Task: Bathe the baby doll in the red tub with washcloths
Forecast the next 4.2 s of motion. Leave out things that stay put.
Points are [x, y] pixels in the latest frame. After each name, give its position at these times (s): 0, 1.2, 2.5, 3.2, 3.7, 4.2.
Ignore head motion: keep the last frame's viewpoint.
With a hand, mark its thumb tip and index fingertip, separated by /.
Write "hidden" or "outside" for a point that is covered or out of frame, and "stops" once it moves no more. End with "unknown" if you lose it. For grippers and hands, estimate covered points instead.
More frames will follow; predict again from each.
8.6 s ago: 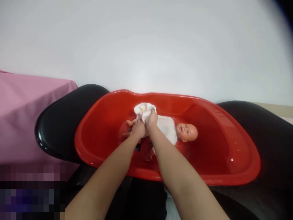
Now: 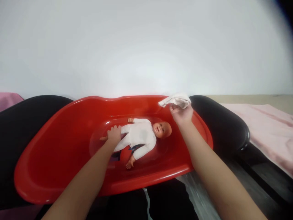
white patterned washcloth: [176, 101] [143, 120] [144, 115] [139, 123] [137, 125] [134, 120]
left hand: [123, 131]/[120, 130] [135, 120]/[134, 120] [139, 124]/[140, 117] unknown
right hand: [184, 101]/[182, 99] [150, 112]/[147, 110] [145, 122]/[137, 119] [142, 127]/[138, 120] [136, 120]/[136, 121] [136, 118]/[132, 116]

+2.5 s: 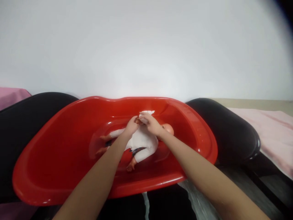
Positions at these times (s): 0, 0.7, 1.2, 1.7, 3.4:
white patterned washcloth: [146, 116] [141, 124] [138, 125] [136, 121] [143, 121]
right hand: [147, 123]/[139, 120] [143, 129]/[140, 120] [138, 121]/[138, 122] [138, 119]/[135, 116] [137, 125]/[136, 124]

